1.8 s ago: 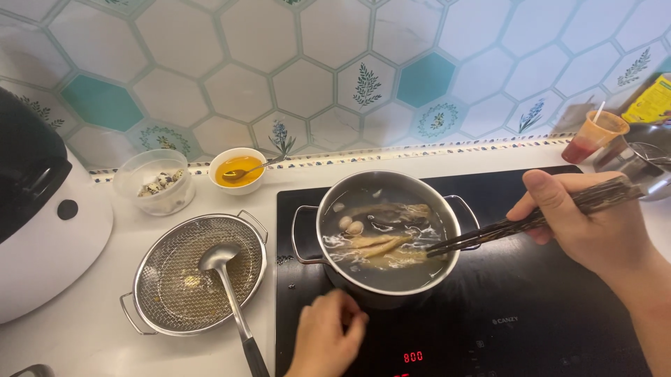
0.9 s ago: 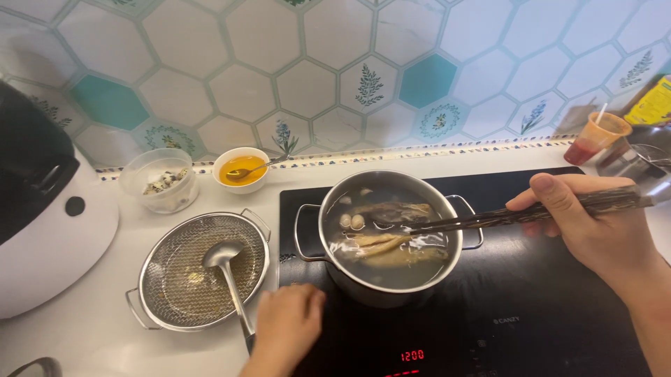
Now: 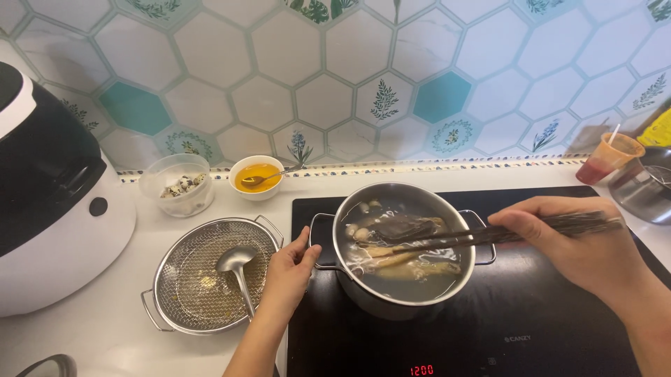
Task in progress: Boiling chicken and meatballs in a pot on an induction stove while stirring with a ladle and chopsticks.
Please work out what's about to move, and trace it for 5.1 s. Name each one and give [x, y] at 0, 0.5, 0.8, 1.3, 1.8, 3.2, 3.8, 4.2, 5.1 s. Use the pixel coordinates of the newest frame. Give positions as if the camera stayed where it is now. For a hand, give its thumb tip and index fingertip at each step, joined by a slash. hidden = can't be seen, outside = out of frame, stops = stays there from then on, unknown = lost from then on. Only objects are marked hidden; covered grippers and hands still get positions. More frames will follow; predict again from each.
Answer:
pair of long dark wooden chopsticks: [503, 235] [489, 252] [489, 254] [489, 248] [509, 239] [526, 223] [527, 229] [530, 227] [511, 237]
right hand: [509, 217]/[496, 216] [483, 239]/[478, 242] [486, 247]/[481, 245] [485, 245]/[479, 242] [505, 224]/[501, 228] [515, 202]/[513, 208] [509, 200]/[513, 215] [502, 200]/[511, 216] [479, 216]/[497, 230]

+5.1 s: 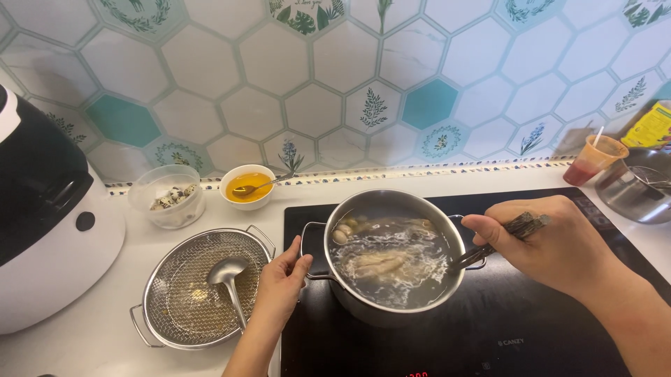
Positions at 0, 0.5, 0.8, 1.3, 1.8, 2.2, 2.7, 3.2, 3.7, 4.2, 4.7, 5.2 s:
pair of long dark wooden chopsticks: [497, 243] [520, 232] [536, 229] [489, 275] [468, 263] [439, 274] [450, 258] [437, 247] [428, 245] [439, 238] [405, 299] [439, 264]
right hand: [465, 223]/[484, 236] [498, 197]/[504, 216] [514, 195]/[518, 218] [461, 294]/[456, 282] [446, 262]/[443, 260] [426, 262]/[423, 269] [451, 226]/[445, 246] [471, 207]/[458, 227] [454, 213]/[439, 226] [461, 217]/[440, 227] [395, 329]/[391, 308] [418, 274]/[417, 263]

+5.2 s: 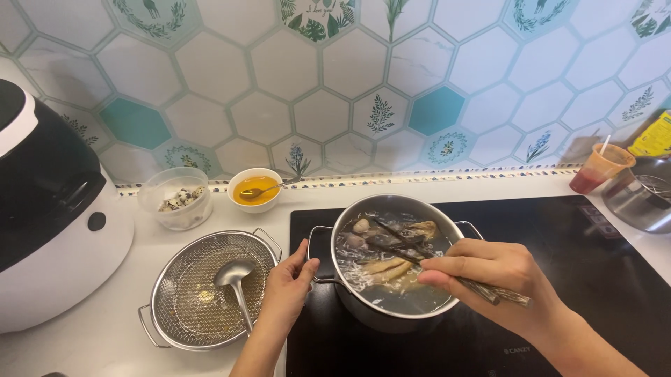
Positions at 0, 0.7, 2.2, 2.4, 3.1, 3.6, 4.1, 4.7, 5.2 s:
pair of long dark wooden chopsticks: [447, 267] [465, 240] [459, 314] [470, 292] [472, 272] [446, 302] [432, 271] [441, 261] [429, 323]
right hand: [426, 276]/[425, 266] [455, 234]/[450, 234] [442, 335]/[438, 317] [447, 309]/[443, 291] [446, 263]/[457, 271] [422, 307]/[436, 307] [421, 251]/[428, 266] [466, 231]/[457, 249] [398, 337]/[419, 326]

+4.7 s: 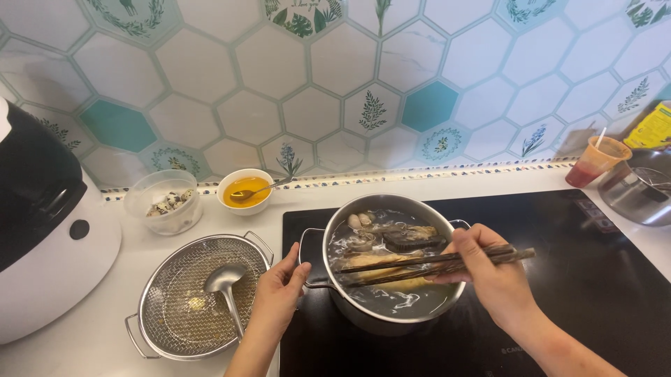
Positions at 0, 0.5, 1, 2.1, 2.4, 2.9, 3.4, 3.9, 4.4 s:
pair of long dark wooden chopsticks: [436, 266] [423, 333] [420, 307] [524, 241] [532, 239] [481, 282] [528, 229] [475, 243] [477, 239]
right hand: [460, 235]/[452, 254] [392, 349]/[413, 336] [398, 324]/[404, 315] [516, 205]/[518, 230] [518, 196]/[521, 228] [456, 255]/[477, 276] [527, 192]/[519, 216] [475, 224]/[472, 233] [464, 230]/[472, 232]

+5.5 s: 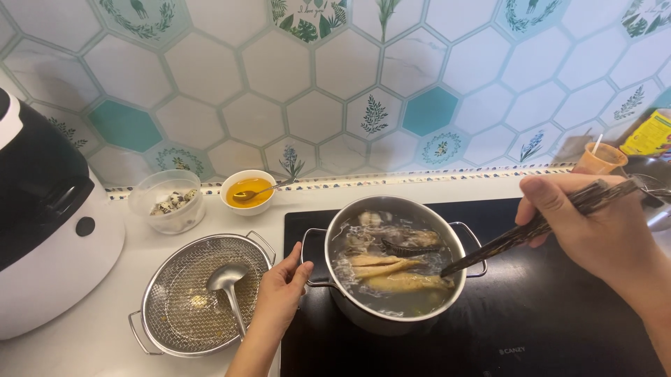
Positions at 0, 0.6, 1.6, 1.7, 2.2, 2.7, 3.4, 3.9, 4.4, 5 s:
pair of long dark wooden chopsticks: [539, 227] [526, 238] [464, 241] [451, 249] [438, 280] [464, 256] [508, 267] [476, 270] [476, 283] [472, 223]
right hand: [525, 184]/[525, 217] [497, 204]/[505, 235] [453, 221]/[448, 235] [443, 225]/[439, 242] [417, 269]/[419, 275] [454, 241]/[453, 252] [476, 258]/[509, 267] [445, 260]/[474, 266] [443, 272]/[471, 282] [479, 188]/[468, 210]

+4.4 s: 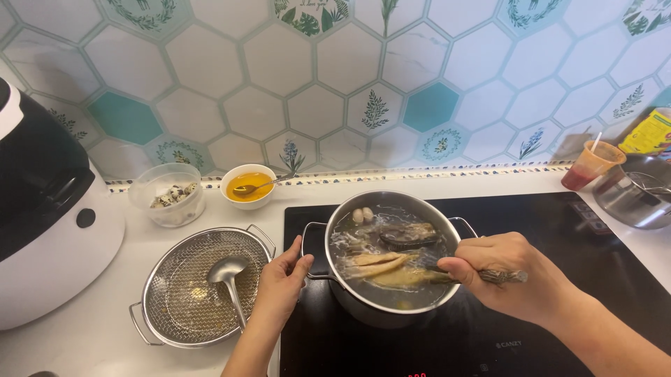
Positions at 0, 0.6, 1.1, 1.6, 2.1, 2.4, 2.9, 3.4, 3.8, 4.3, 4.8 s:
pair of long dark wooden chopsticks: [475, 274] [472, 216] [446, 242] [495, 201] [486, 195] [471, 204] [501, 201] [490, 235] [491, 248] [490, 256] [518, 236]
right hand: [442, 264]/[470, 273] [480, 181]/[468, 204] [443, 219]/[435, 237] [503, 169]/[490, 191] [478, 164]/[479, 185] [460, 176]/[459, 196] [487, 175]/[488, 193] [459, 215]/[481, 231] [461, 225]/[483, 241] [461, 236]/[471, 246] [498, 214]/[501, 227]

